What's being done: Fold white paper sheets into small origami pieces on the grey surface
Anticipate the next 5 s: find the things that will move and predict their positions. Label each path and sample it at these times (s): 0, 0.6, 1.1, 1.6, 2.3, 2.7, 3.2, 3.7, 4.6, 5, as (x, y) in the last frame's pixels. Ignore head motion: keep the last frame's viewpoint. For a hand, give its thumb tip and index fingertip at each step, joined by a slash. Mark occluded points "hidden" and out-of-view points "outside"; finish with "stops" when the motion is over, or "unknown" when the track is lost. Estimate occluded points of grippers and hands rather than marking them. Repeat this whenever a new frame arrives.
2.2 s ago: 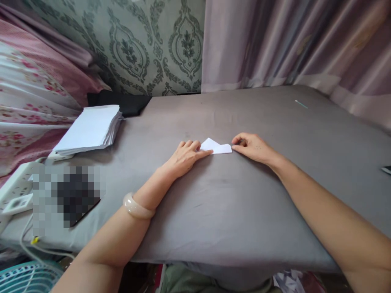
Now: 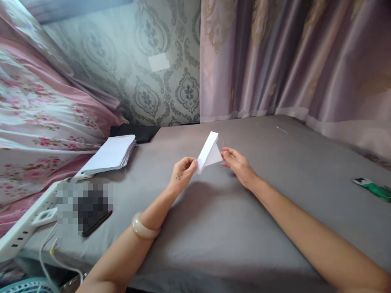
folded white origami paper: (210, 153) (213, 174) (199, 166) (187, 163) (187, 167) (187, 168) (188, 169) (191, 172) stops
left hand: (197, 161)/(198, 165) (205, 164)/(207, 162) (194, 160)/(196, 160) (184, 154)/(185, 149) (184, 155)/(186, 150) (186, 156)/(188, 150) (187, 157)/(190, 151) (189, 157)/(190, 152) (185, 153)/(188, 152) (182, 152)/(186, 153)
right hand: (223, 153)/(222, 150) (212, 169)/(213, 159) (204, 167)/(200, 160) (188, 161)/(184, 149) (188, 158)/(185, 148) (189, 154)/(186, 149) (190, 152)/(187, 150) (190, 151)/(189, 154) (187, 155)/(185, 156) (186, 155)/(185, 157)

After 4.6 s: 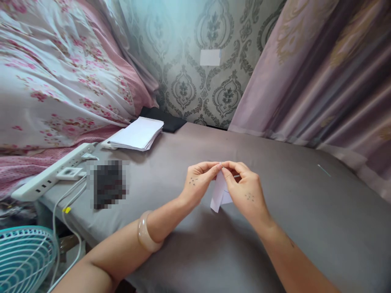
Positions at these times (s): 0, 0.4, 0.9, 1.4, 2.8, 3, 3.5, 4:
folded white origami paper: (221, 190) (220, 188) (215, 182) (220, 184) (212, 185) (210, 185) (217, 182) (218, 183)
left hand: (223, 165)/(225, 165) (221, 163)/(222, 165) (214, 156)/(215, 159) (221, 163)/(220, 165) (217, 160)/(218, 163) (219, 160)/(219, 163) (218, 162)/(216, 164) (218, 161)/(216, 162)
right hand: (224, 168)/(219, 167) (223, 168)/(219, 168) (217, 171)/(220, 174) (217, 167)/(219, 163) (220, 175)/(213, 156) (221, 179)/(214, 157) (221, 165)/(215, 165) (224, 164)/(221, 166)

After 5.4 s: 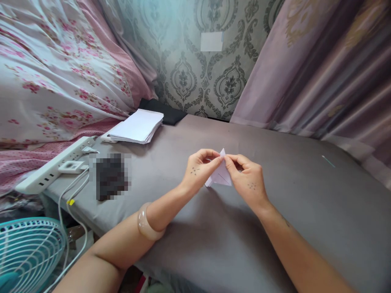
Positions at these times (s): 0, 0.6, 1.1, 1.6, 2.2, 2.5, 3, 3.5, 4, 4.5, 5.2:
folded white origami paper: (220, 171) (218, 172) (219, 175) (225, 186) (220, 178) (218, 176) (254, 177) (239, 196) (235, 185) (233, 183) (230, 187)
left hand: (224, 159)/(221, 159) (226, 158)/(218, 161) (227, 158)/(222, 159) (232, 164)/(227, 171) (218, 161)/(213, 165) (212, 161)/(212, 162) (235, 187)/(234, 199) (238, 174)/(236, 177) (234, 168)/(234, 169) (235, 171)/(235, 165) (235, 170)/(237, 165)
right hand: (226, 159)/(221, 160) (225, 159)/(221, 161) (227, 158)/(223, 160) (227, 156)/(223, 159) (231, 165)/(224, 156) (231, 184)/(218, 167) (251, 175)/(254, 183) (234, 188)/(233, 192) (242, 183)/(238, 173) (239, 182)/(238, 166) (237, 169)/(233, 168)

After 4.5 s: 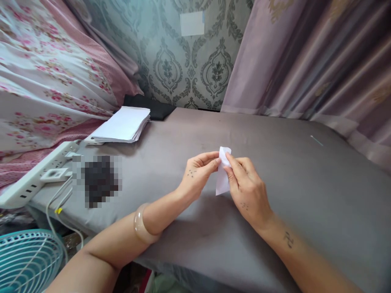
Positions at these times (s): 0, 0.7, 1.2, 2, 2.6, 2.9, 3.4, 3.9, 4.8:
folded white origami paper: (223, 171) (220, 175) (215, 173) (219, 171) (226, 160) (222, 165) (206, 156) stops
left hand: (224, 160)/(224, 153) (223, 158)/(226, 153) (220, 156)/(221, 150) (221, 153)/(221, 145) (229, 138)/(228, 137) (221, 138)/(221, 142) (208, 132)/(207, 136) stops
right hand: (229, 170)/(226, 154) (225, 157)/(222, 156) (222, 155)/(218, 149) (221, 148)/(218, 147) (226, 135)/(224, 139) (219, 142)/(217, 144) (209, 135)/(206, 141) (205, 143)/(205, 151) (205, 142)/(206, 139)

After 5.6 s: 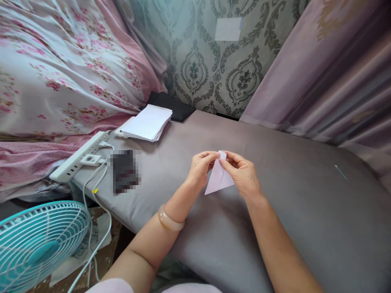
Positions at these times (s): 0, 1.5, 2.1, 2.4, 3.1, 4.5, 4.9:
folded white origami paper: (219, 175) (219, 175) (220, 179) (220, 179) (222, 179) (234, 173) (221, 162)
left hand: (221, 154)/(219, 156) (224, 154)/(222, 157) (226, 158)/(223, 161) (223, 162)/(222, 161) (228, 161)/(224, 163) (236, 166)/(234, 168) (226, 165)/(223, 167)
right hand: (221, 159)/(220, 152) (226, 157)/(222, 160) (224, 159)/(221, 164) (224, 160)/(221, 164) (226, 158)/(224, 162) (242, 151)/(237, 155) (230, 158)/(236, 146)

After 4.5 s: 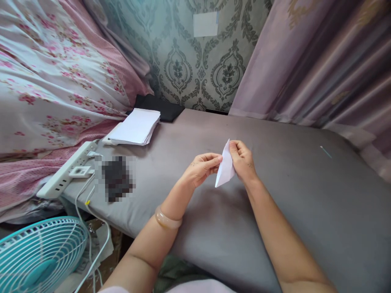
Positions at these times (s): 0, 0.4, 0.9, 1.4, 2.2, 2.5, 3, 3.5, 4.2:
folded white origami paper: (225, 165) (212, 157) (215, 154) (214, 156) (210, 153) (214, 158) (222, 169) stops
left hand: (225, 158)/(224, 160) (216, 159)/(215, 161) (209, 156)/(208, 153) (212, 158)/(214, 153) (208, 150)/(209, 148) (212, 154)/(213, 151) (215, 165)/(215, 167) (213, 168)/(217, 165) (214, 170)/(219, 169)
right hand: (230, 143)/(227, 148) (219, 152)/(224, 139) (223, 155)/(219, 147) (223, 157)/(220, 144) (227, 156)/(218, 144) (219, 154)/(216, 157) (229, 167)/(226, 169) (230, 172)/(221, 164) (222, 177)/(223, 164)

